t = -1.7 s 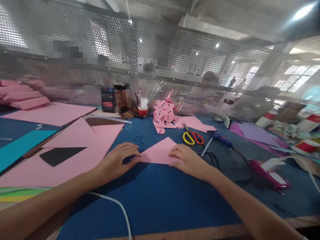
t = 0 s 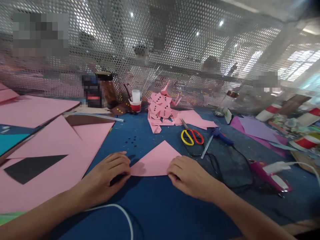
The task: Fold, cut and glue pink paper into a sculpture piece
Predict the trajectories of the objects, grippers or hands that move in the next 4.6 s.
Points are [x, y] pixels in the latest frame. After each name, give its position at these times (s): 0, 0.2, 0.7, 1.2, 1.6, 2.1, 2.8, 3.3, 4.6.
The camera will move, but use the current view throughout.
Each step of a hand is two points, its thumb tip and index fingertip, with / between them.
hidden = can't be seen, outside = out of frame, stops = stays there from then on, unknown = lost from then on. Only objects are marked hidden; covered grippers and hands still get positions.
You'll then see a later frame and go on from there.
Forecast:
left hand: [127, 173]/[130, 176] [127, 176]/[130, 181] [130, 178]/[132, 184] [130, 178]/[132, 184] [130, 178]/[131, 184] [131, 179]/[132, 183] [131, 179]/[132, 183] [133, 181]/[135, 183] [140, 175]/[136, 180]

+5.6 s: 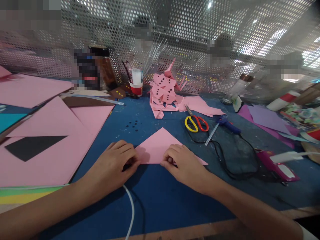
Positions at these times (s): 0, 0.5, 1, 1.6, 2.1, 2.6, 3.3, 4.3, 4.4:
left hand: [139, 159]/[133, 165] [138, 159]/[133, 164] [139, 159]/[130, 164] [134, 159]/[127, 164] [128, 161]/[124, 165] [126, 161]/[122, 165] [122, 160]/[118, 164] [144, 160]/[138, 164] [144, 160]/[137, 164]

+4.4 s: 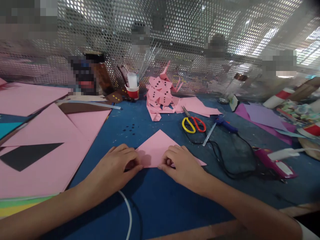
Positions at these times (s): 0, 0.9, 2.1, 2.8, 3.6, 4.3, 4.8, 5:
right hand: [159, 165]/[164, 166] [174, 165]/[176, 165] [187, 162]/[189, 164] [192, 161]/[193, 163] [196, 160]/[196, 161] [200, 162]/[196, 159] [207, 163]/[196, 158] [208, 161]/[200, 156]

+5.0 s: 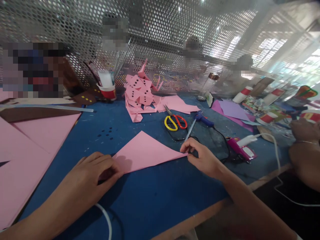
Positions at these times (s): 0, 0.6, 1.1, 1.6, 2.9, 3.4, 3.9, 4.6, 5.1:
left hand: [122, 170]/[114, 176] [123, 171]/[116, 176] [125, 176]/[128, 173] [136, 167]/[129, 173] [134, 168]/[150, 169] [132, 169]/[149, 169] stops
right hand: [190, 156]/[182, 153] [154, 167]/[159, 166] [154, 165]/[158, 164] [148, 166]/[152, 167] [155, 163]/[156, 163] [161, 162]/[160, 163] [168, 162]/[167, 162] [179, 160]/[178, 160] [187, 158]/[185, 159]

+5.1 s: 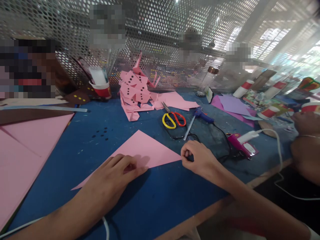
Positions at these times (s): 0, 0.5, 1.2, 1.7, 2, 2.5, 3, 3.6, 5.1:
left hand: [128, 171]/[147, 169] [129, 170]/[147, 169] [133, 168]/[137, 171] [138, 167]/[139, 169] [136, 169]/[138, 168] [131, 171]/[133, 170] [125, 170]/[126, 173] [119, 172]/[119, 175] [103, 177]/[104, 180]
right hand: [186, 157]/[184, 158] [191, 153]/[186, 152] [148, 166]/[148, 166] stops

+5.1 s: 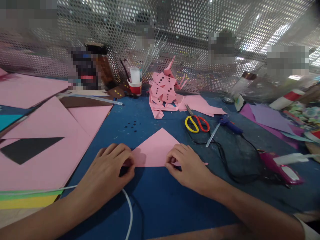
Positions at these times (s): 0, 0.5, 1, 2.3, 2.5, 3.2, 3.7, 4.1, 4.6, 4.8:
left hand: [131, 163]/[131, 165] [127, 163]/[126, 165] [123, 163]/[121, 166] [111, 162]/[110, 159] [129, 169]/[140, 167] [139, 165]/[151, 165] [140, 166]/[148, 166] [137, 165]/[145, 167] [135, 168]/[145, 167] [135, 167]/[143, 168]
right hand: [169, 163]/[168, 165] [169, 163]/[169, 164] [169, 163]/[169, 164] [169, 163]/[169, 164] [169, 163]/[169, 164] [186, 164]/[173, 163] [179, 169]/[175, 170] [182, 167]/[174, 168] [181, 169]/[173, 167] [173, 166]/[171, 168]

